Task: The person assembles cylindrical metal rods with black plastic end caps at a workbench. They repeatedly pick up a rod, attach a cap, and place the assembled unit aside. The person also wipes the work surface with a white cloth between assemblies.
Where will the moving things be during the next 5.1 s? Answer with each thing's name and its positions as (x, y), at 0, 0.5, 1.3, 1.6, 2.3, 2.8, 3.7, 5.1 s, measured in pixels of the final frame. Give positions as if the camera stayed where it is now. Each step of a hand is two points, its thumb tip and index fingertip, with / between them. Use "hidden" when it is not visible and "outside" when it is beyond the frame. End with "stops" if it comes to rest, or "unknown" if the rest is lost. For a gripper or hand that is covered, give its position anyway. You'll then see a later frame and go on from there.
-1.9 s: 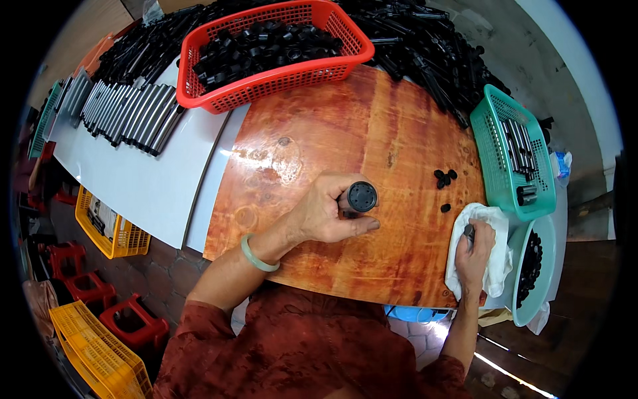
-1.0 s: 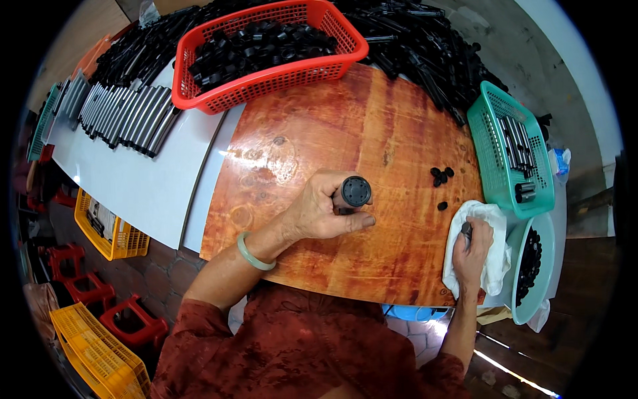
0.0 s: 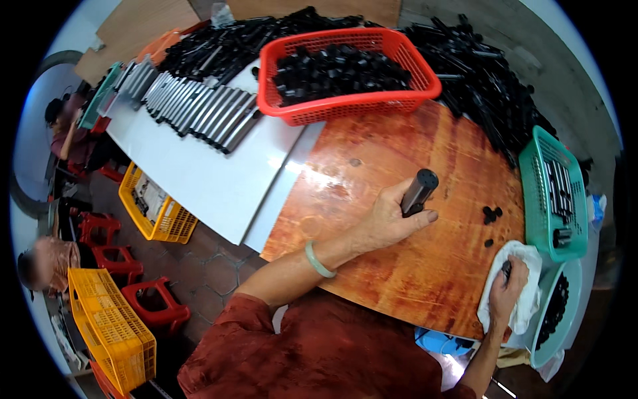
metal tube with black end caps: (418, 194) (251, 134) (204, 101) (200, 104) (194, 109) (200, 108) (199, 114) (199, 114)
black plastic inner rod: hidden hidden hidden hidden hidden hidden (499, 131) (467, 144)
left hand: (432, 214)/(428, 197) (264, 150)/(251, 127) (205, 105)/(201, 97) (202, 108)/(192, 95) (191, 126)/(182, 118) (207, 116)/(201, 112) (413, 177)/(417, 160) (414, 188)/(415, 181)
right hand: (506, 275)/(511, 258) (504, 274)/(512, 257) (510, 279)/(516, 262) (509, 277)/(515, 261) (506, 272)/(512, 257) (507, 273)/(513, 258) (506, 259)/(515, 245) (458, 163)/(458, 160)

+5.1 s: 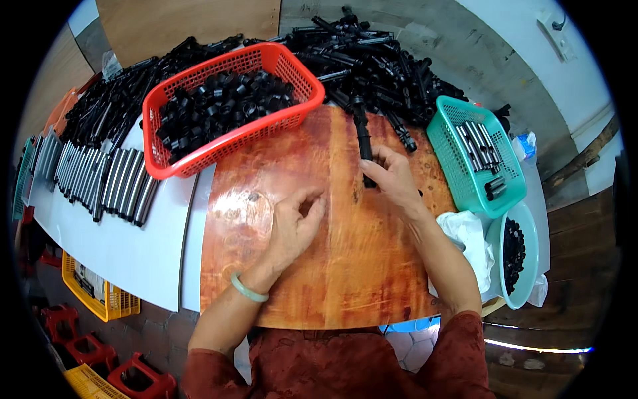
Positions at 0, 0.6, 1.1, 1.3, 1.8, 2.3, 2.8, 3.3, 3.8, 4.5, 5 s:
black plastic inner rod: (364, 143) (330, 212) (328, 211) (321, 211) (307, 209) (320, 211) (330, 209) (326, 213) (325, 208) (344, 222) (358, 218)
metal tube with oval side hole: hidden hidden hidden hidden hidden hidden (457, 150) (492, 126) (299, 211) (313, 215) (317, 204)
left hand: (321, 203)/(320, 194) (325, 208)/(331, 190) (315, 201)/(320, 192) (310, 196)/(321, 188) (299, 192)/(314, 189) (303, 194)/(318, 192) (300, 197)/(314, 195) (309, 197)/(325, 192) (292, 187)/(326, 187) (323, 198)/(334, 198) (314, 194)/(323, 189)
right hand: (361, 163)/(361, 158) (335, 233)/(325, 223) (319, 246)/(328, 228) (336, 233)/(337, 227) (395, 134)/(393, 129) (474, 158)/(477, 153) (463, 174)/(464, 162) (493, 149)/(493, 150) (318, 238)/(327, 215) (341, 208)/(338, 196) (364, 199)/(348, 196)

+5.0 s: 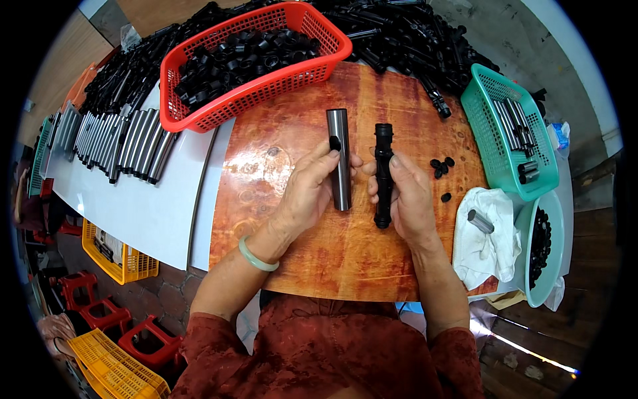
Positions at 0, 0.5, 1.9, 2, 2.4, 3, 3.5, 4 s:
black plastic inner rod: (384, 176) (370, 197) (358, 191) (358, 192) (359, 196) (341, 189) (324, 194) hidden
metal tube with oval side hole: (340, 160) (301, 139) (310, 146) (311, 147) (315, 153) (287, 139) (282, 145) (299, 142)
left hand: (336, 149)/(347, 145) (300, 128)/(304, 120) (314, 139)/(313, 135) (318, 141)/(316, 137) (327, 148)/(321, 143) (290, 125)/(296, 133) (288, 129)/(291, 139) (288, 131)/(308, 140)
right hand: (392, 158)/(374, 154) (373, 176)/(351, 173) (359, 196)/(356, 200) (359, 196)/(357, 201) (358, 195)/(360, 188) (340, 223)/(350, 168) (326, 224)/(334, 180) (323, 221)/(331, 185)

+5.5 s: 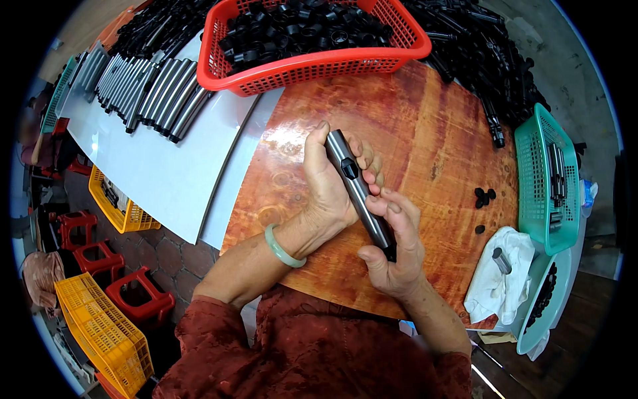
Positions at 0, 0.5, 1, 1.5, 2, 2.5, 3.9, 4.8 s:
metal tube with oval side hole: (358, 190) (360, 193) (362, 189) (365, 190) (369, 190) (370, 188) (375, 195) (381, 172)
right hand: (358, 251)/(389, 204) (356, 248)/(382, 206) (380, 229)/(398, 191) (397, 221)/(401, 189) (412, 214)/(405, 184) (412, 210)/(404, 185) (401, 250)/(425, 200) (417, 192)/(414, 177)

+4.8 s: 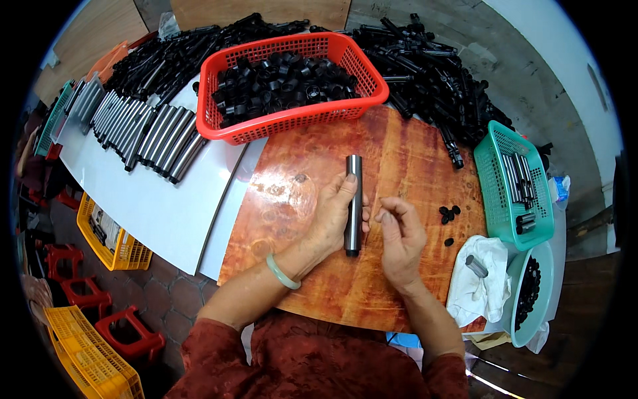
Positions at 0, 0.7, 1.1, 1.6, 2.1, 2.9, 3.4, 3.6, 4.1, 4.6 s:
metal tube with oval side hole: (353, 203) (363, 215) (363, 216) (367, 224) (373, 242) (378, 242) (378, 241) (378, 245) (379, 242) (384, 244)
black plastic end cap: hidden hidden (321, 75) (420, 166) (416, 204) (408, 209) (409, 214) (410, 218) (408, 214) (408, 223)
left hand: (352, 174)/(359, 184) (372, 191)/(373, 193) (372, 192)/(374, 197) (380, 204)/(383, 203) (390, 229)/(392, 226) (392, 233)/(394, 229) (395, 249)/(391, 241) (396, 251)/(391, 248) (399, 248)/(393, 241) (402, 258)/(399, 239)
right hand: (383, 214)/(380, 203) (325, 87)/(322, 82) (330, 76)/(320, 69) (420, 170)/(413, 154) (425, 208)/(423, 195) (418, 215)/(412, 205) (415, 221)/(405, 203) (413, 225)/(403, 211) (408, 223)/(403, 206) (439, 211)/(411, 199)

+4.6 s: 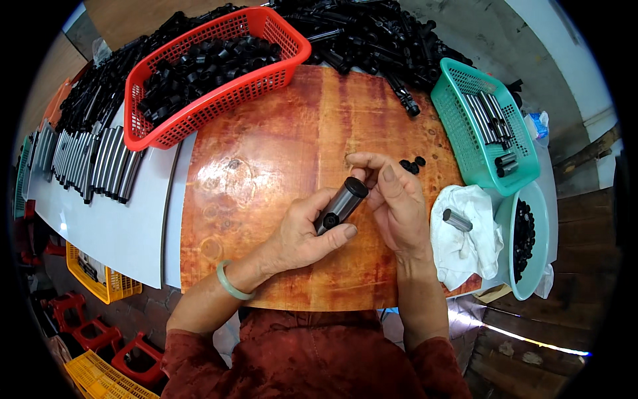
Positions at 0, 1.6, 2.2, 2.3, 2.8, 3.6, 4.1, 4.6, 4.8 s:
metal tube with oval side hole: (332, 216) (355, 244) (331, 216) (328, 215) (321, 216) (340, 240) (351, 255) (307, 194) (297, 191)
black plastic end cap: (356, 187) hidden (349, 196) (345, 196) (333, 197) hidden hidden (311, 171) (298, 168)
left hand: (356, 229)/(351, 206) (355, 246)/(351, 230) (347, 217)/(353, 197) (346, 218)/(355, 188) (341, 226)/(347, 203) (362, 263)/(374, 244) (363, 252)/(370, 228) (326, 202)/(323, 178) (320, 193)/(313, 175)
right hand: (385, 166)/(351, 159) (347, 191)/(328, 158) (359, 147)/(333, 160) (362, 150)/(333, 163) (355, 157)/(335, 161) (313, 246)/(286, 207) (323, 209)/(305, 157) (361, 162)/(334, 151) (339, 184)/(317, 168)

